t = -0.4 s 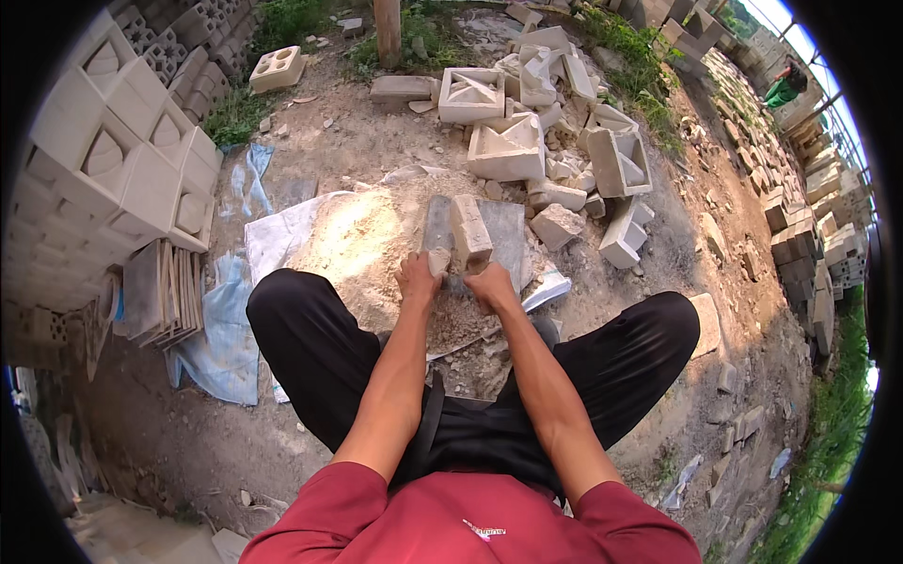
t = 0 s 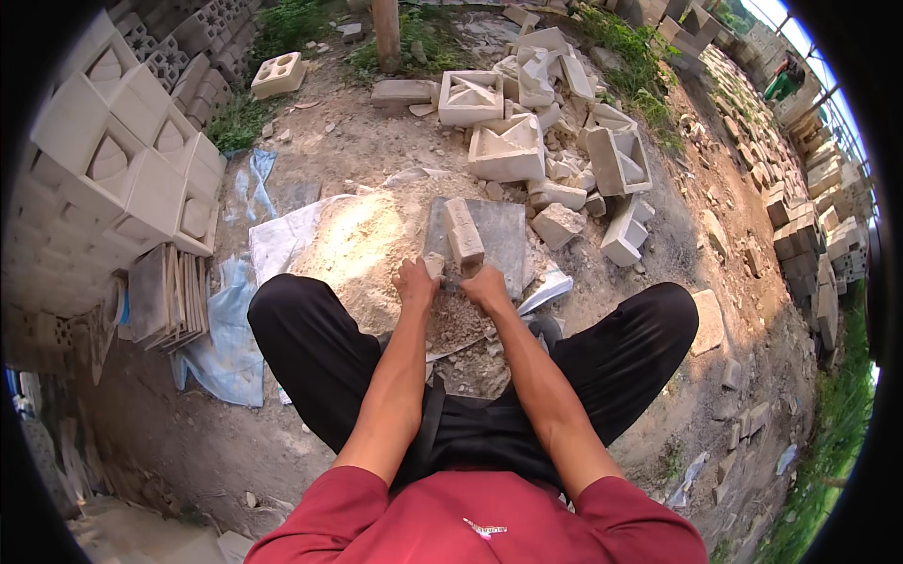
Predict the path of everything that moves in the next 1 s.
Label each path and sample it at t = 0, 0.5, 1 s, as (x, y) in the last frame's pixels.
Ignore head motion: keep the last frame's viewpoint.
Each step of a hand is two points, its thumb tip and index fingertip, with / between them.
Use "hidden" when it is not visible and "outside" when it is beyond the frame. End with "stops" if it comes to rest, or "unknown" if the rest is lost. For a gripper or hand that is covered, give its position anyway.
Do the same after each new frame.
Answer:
brick-shaped pounding block: (463, 233) (482, 216) (470, 221)
right hand: (462, 280)/(475, 277) (465, 261)/(483, 260) (460, 264)/(478, 262)

